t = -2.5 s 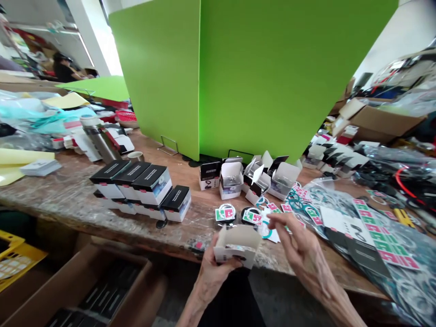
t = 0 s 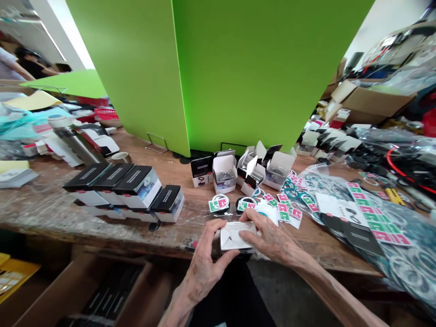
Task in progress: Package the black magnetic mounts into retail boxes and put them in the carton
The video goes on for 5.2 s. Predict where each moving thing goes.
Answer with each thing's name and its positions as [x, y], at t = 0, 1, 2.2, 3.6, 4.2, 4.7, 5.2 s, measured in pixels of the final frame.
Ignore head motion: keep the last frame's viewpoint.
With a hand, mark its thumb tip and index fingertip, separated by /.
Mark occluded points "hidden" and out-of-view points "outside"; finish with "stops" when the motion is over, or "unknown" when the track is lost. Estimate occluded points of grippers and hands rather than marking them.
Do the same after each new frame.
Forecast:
black and white retail box: [235, 238] [202, 256] [209, 269] [247, 192] [245, 197] stops
black and white retail box: [347, 223] [347, 223] [347, 223] [347, 223] [318, 239] [288, 256] [258, 283]
bagged black magnetic mount: [247, 205] [247, 205] [228, 259] hidden hidden hidden hidden
left hand: [233, 250]/[226, 225] [206, 276]/[183, 238] [208, 294]/[208, 240] [221, 210]/[214, 194] [207, 241]/[205, 224] [255, 243]/[260, 239] [245, 265]/[246, 266]
right hand: [242, 230]/[240, 227] [248, 237]/[244, 211] [231, 284]/[219, 247] [255, 205]/[251, 196] unknown

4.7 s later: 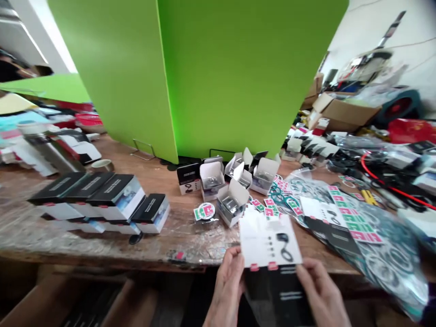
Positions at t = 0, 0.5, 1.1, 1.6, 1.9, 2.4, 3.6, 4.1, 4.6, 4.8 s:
black and white retail box: [272, 263] [243, 294] [239, 273] [226, 246] [217, 247] [220, 248] [210, 278] [160, 271] [147, 280] [142, 284]
bagged black magnetic mount: [204, 213] [204, 213] [204, 213] [204, 213] [204, 213] [204, 213] [204, 213] [204, 213] [199, 219] [194, 224]
left hand: [241, 252]/[247, 247] [232, 275]/[233, 277] [244, 301]/[227, 250] [231, 260]/[224, 238] [206, 239]/[210, 233] [213, 257]/[211, 238] [196, 237]/[200, 241] [166, 291]/[142, 262] unknown
right hand: [304, 264]/[302, 263] [266, 286]/[249, 272] [252, 284]/[237, 269] [257, 249]/[229, 252] [233, 253]/[216, 252] [243, 248]/[230, 232] [235, 316]/[218, 274] [206, 264]/[199, 231] [205, 227]/[193, 213] [201, 234]/[190, 215]

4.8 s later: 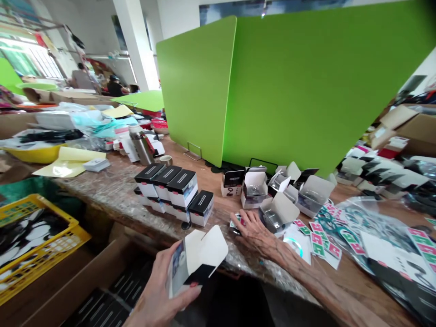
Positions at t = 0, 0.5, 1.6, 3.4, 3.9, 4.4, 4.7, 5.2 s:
black and white retail box: [196, 262] [211, 272] [237, 233] [259, 204] stops
bagged black magnetic mount: [237, 223] [238, 266] [241, 237] hidden hidden hidden hidden hidden
bunch of black discs: hidden hidden hidden [236, 174] [234, 171] [228, 168] [235, 145] [338, 196]
left hand: [193, 279]/[182, 243] [209, 305]/[207, 244] [244, 250]/[220, 227] [240, 203]/[237, 197] [239, 202]/[235, 196] [239, 200]/[232, 193] [242, 198]/[232, 191] [242, 197]/[233, 190]
right hand: [242, 235]/[234, 215] [238, 293]/[230, 250] [251, 250]/[241, 237] [225, 175]/[228, 167] [226, 170]/[227, 166] [232, 162]/[229, 161] [240, 143]/[236, 140] [344, 194]/[344, 181]

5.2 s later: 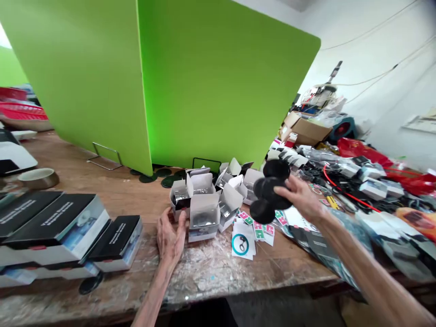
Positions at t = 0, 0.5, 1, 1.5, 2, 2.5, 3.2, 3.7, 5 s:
black and white retail box: [204, 217] [204, 217] [204, 217] [208, 217] [192, 233] stops
bunch of black discs: [270, 191] [257, 207] [248, 220] stops
black disc: [262, 212] [251, 225] [242, 235] [242, 235] [242, 235] [239, 233] [226, 249] [226, 249] [237, 264]
blue ring sticker: [240, 243] [240, 243] [240, 243] [240, 243] [240, 243] [245, 251] [232, 258] hidden hidden
left hand: [183, 213]/[172, 207] [180, 214]/[172, 206] [207, 245]/[190, 230] [208, 233]/[196, 222] [188, 261]/[169, 245] [238, 241]/[239, 230] [224, 252]/[221, 246] [224, 252]/[221, 246] [229, 257]/[228, 256]

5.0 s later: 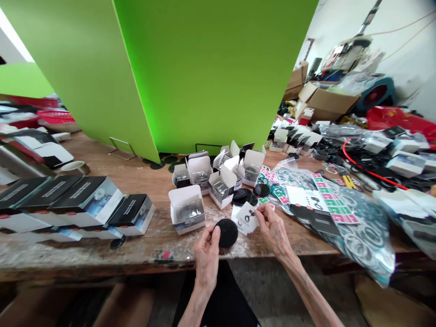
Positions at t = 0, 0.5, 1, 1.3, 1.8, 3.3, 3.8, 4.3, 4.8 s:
black and white retail box: [223, 187] [223, 187] [223, 187] [223, 187] [223, 187] [223, 187] [223, 187] [221, 190] [195, 216]
black and white retail box: [187, 209] [187, 209] [192, 217] [190, 217] [192, 216] [191, 222] [151, 210] stops
black disc: [225, 233] [233, 229] [186, 219] [182, 218] hidden hidden hidden hidden hidden
left hand: [219, 229]/[221, 228] [200, 237]/[187, 230] [182, 228]/[178, 214] [181, 226]/[178, 213] [180, 224]/[182, 212] [180, 232]/[186, 222] [154, 226]/[149, 213] [207, 217]/[201, 203] [197, 223]/[185, 210]
right hand: [256, 213]/[257, 218] [237, 226]/[236, 222] [197, 216]/[181, 212] [195, 215]/[185, 207] [202, 213]/[205, 199] [208, 228]/[194, 217] [165, 239]/[153, 230] [231, 181]/[232, 191] [243, 229]/[242, 215]

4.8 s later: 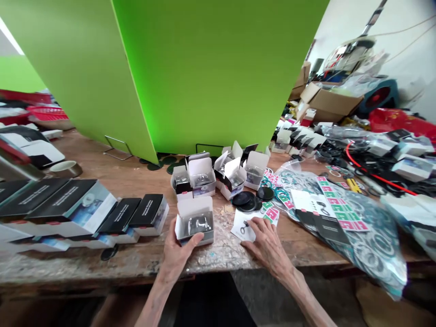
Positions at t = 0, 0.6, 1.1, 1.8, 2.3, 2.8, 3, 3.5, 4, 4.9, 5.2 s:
black and white retail box: [196, 223] [195, 225] [194, 224] [205, 224] [203, 222] [205, 225] [204, 226] [204, 229] [203, 230] [102, 203] [102, 203]
black disc: [242, 200] [242, 200] [237, 200] [202, 225] [200, 220] hidden hidden hidden hidden hidden hidden
left hand: [198, 231]/[185, 216] [200, 231]/[186, 216] [200, 233]/[188, 218] [203, 228]/[197, 212] [202, 229]/[198, 213] [200, 236]/[194, 219] [196, 230]/[191, 213] [195, 238]/[198, 223] [196, 241]/[202, 231] [185, 250]/[187, 244] [209, 230]/[210, 225]
right hand: [247, 236]/[246, 221] [254, 219]/[256, 225] [234, 204]/[238, 200] [225, 218]/[213, 214] [210, 223]/[202, 210] [223, 218]/[220, 202] [219, 221]/[218, 204] [219, 232]/[208, 219] [223, 236]/[211, 222] [234, 185]/[235, 179] [242, 178]/[241, 182]

